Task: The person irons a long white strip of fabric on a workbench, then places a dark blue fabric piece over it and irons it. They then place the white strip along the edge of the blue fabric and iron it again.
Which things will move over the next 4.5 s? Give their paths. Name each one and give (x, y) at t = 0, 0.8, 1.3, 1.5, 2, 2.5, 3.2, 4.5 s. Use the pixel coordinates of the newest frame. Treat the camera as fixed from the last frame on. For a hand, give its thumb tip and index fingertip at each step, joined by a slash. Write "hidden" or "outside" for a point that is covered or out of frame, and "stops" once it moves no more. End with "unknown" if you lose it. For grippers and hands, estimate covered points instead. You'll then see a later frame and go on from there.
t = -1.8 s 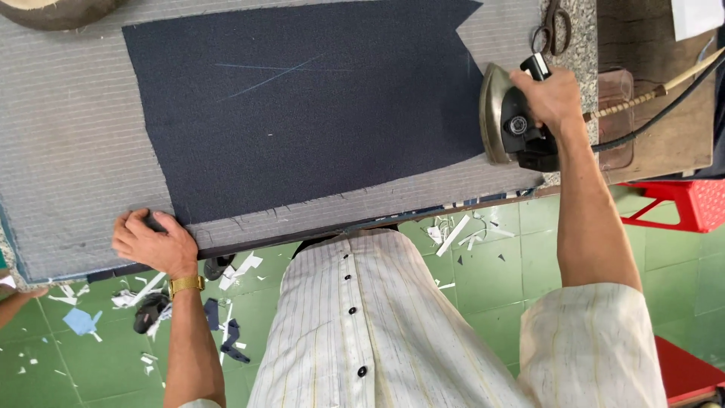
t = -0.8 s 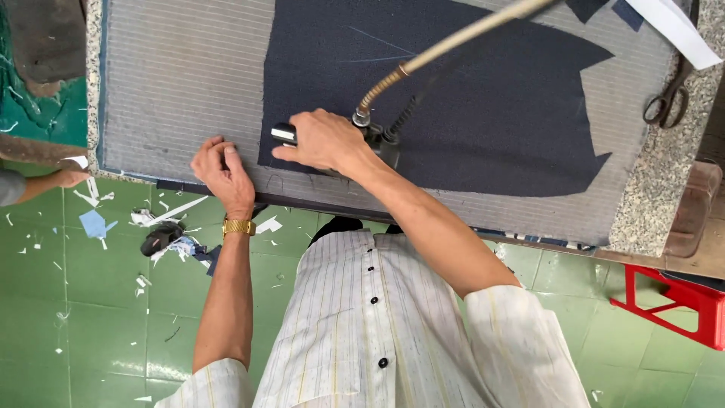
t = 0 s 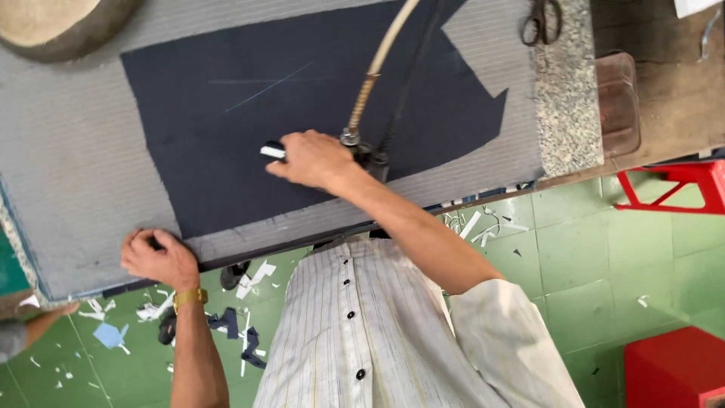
steam iron with black handle: (328, 159) (527, 135) (662, 117) (677, 86) (641, 87) (635, 90) stops
long white fabric strip: outside outside outside outside outside outside outside (359, 153)
left hand: (157, 232)/(154, 234) (265, 168)/(232, 155) (300, 152)/(264, 138) (298, 152)/(262, 138) (296, 152)/(263, 136) (253, 68)/(231, 55) outside (297, 155)/(300, 151)
right hand: (270, 167)/(288, 161) (510, 99)/(528, 116) (652, 68)/(661, 99) (681, 34)/(709, 69) (652, 33)/(664, 51) (661, 76)/(667, 67) (531, 117)/(545, 96) (494, 100)/(477, 102)

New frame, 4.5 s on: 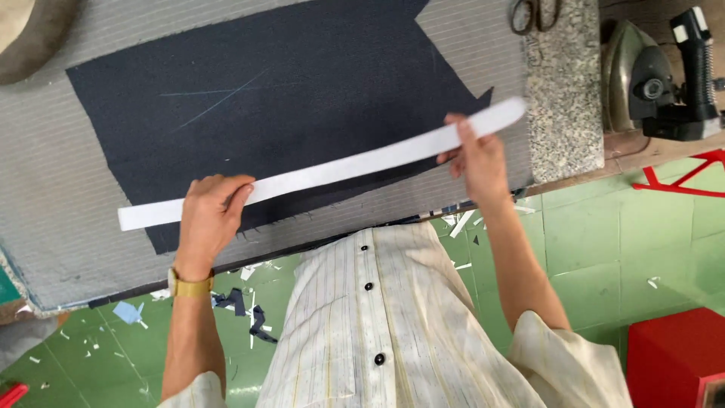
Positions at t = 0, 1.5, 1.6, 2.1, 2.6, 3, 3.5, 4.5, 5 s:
long white fabric strip: (328, 172) (318, 194) (318, 195) (321, 194) (325, 190) (327, 187) (327, 192) (315, 195) (314, 195)
left hand: (253, 187)/(256, 182) (305, 225)/(288, 200) (305, 227)/(286, 202) (302, 228)/(281, 205) (302, 229)/(280, 206) (254, 243)/(227, 223) (236, 250)/(213, 228) stops
right hand: (468, 121)/(452, 120) (414, 181)/(410, 162) (415, 182)/(410, 164) (414, 182)/(409, 166) (413, 183)/(407, 169) (402, 187)/(401, 169) (388, 194)/(393, 169) (393, 197)/(403, 168) (393, 197)/(402, 169)

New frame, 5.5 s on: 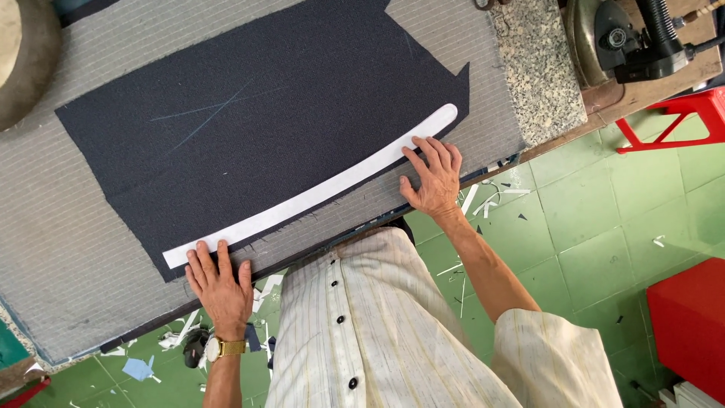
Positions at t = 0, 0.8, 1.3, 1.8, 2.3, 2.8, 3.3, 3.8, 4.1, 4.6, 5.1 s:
long white fabric strip: (317, 195) (317, 193) (321, 189) (324, 190) (327, 187) (329, 185) (328, 186) (328, 185) (328, 186) stops
left hand: (247, 263)/(221, 241) (389, 202)/(376, 170) (409, 179)/(398, 151) (410, 179)/(398, 151) (413, 181)/(398, 152) (425, 174)/(410, 144) stops
right hand: (401, 176)/(404, 149) (404, 170)/(404, 145) (422, 159)/(413, 140) (462, 136)/(457, 113) (460, 136)/(455, 114) stops

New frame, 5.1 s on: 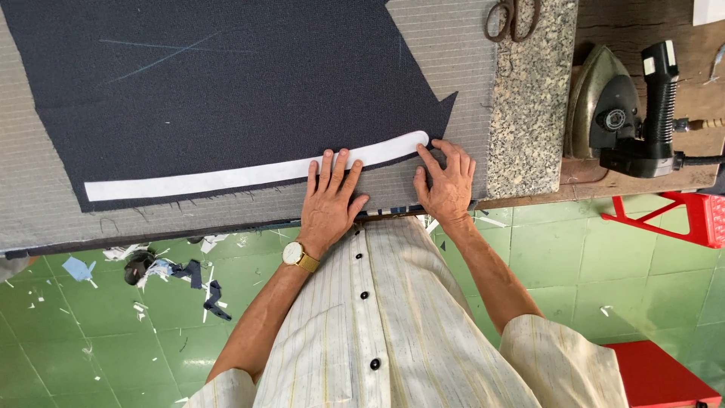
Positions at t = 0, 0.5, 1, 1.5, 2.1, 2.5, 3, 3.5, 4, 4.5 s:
left hand: (369, 196)/(362, 161) (337, 196)/(319, 162) (313, 196)/(289, 166) (313, 196)/(290, 166) (312, 196)/(289, 165) (377, 198)/(364, 160) (390, 189)/(386, 152) stops
right hand: (421, 167)/(417, 146) (420, 167)/(417, 146) (420, 167)/(416, 146) (420, 166)/(416, 145) (421, 166)/(416, 146) (421, 166)/(416, 145) (421, 165)/(417, 144) (420, 167)/(415, 145) (463, 154)/(462, 135) (636, 84)/(685, 59)

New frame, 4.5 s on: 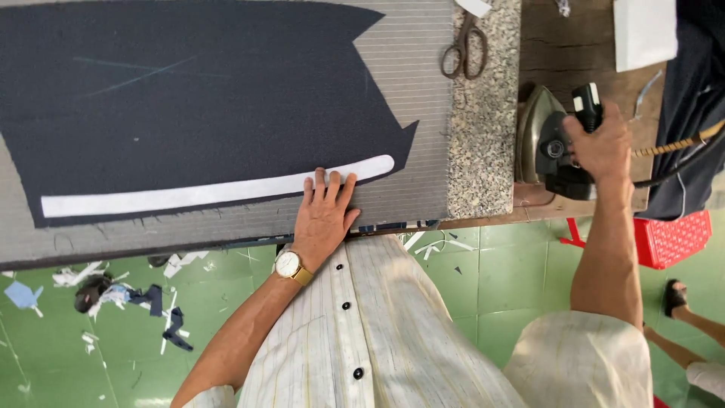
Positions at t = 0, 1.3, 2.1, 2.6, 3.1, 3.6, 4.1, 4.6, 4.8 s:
steam iron with black handle: (560, 145) (433, 179) (364, 161) (355, 162) (411, 158) (347, 163) (248, 178) (245, 179) (259, 179)
left hand: (358, 208)/(352, 174) (360, 212)/(353, 176) (276, 215)/(256, 185) (275, 216)/(256, 186) (273, 217)/(254, 185) (255, 223)/(235, 192) (191, 224)/(163, 195) stops
right hand: (567, 119)/(604, 100) (390, 190)/(407, 164) (311, 204)/(331, 184) (304, 204)/(321, 188) (370, 184)/(386, 173) (298, 194)/(312, 178) (187, 213)/(201, 190) (173, 217)/(198, 199) (193, 216)/(217, 202)

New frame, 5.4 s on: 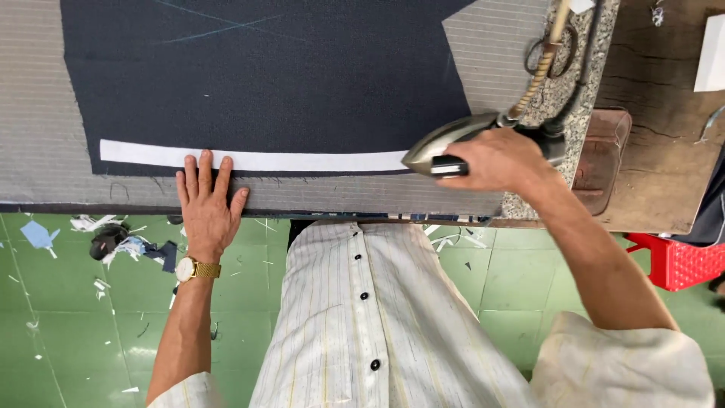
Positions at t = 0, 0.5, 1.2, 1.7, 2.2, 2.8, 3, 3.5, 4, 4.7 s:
steam iron with black handle: (481, 147) (429, 153) (233, 155) (263, 159) (450, 147) (409, 151) (302, 161) (184, 160) (316, 164) (475, 141)
left hand: (248, 188)/(230, 159) (244, 191)/(229, 161) (178, 174)/(161, 153) (174, 169)/(161, 153) (173, 169)/(164, 154) (173, 170)/(160, 155) (168, 172)/(156, 157) (138, 172)/(146, 162) (151, 170)/(151, 160) (156, 170)/(154, 160)
right hand: (438, 184)/(457, 175) (393, 192)/(401, 167) (166, 194)/(195, 170) (206, 195)/(232, 179) (405, 176)/(423, 158) (370, 181)/(384, 156) (251, 193)/(272, 161) (125, 189)/(147, 163) (259, 201)/(287, 185) (436, 169)/(449, 150)

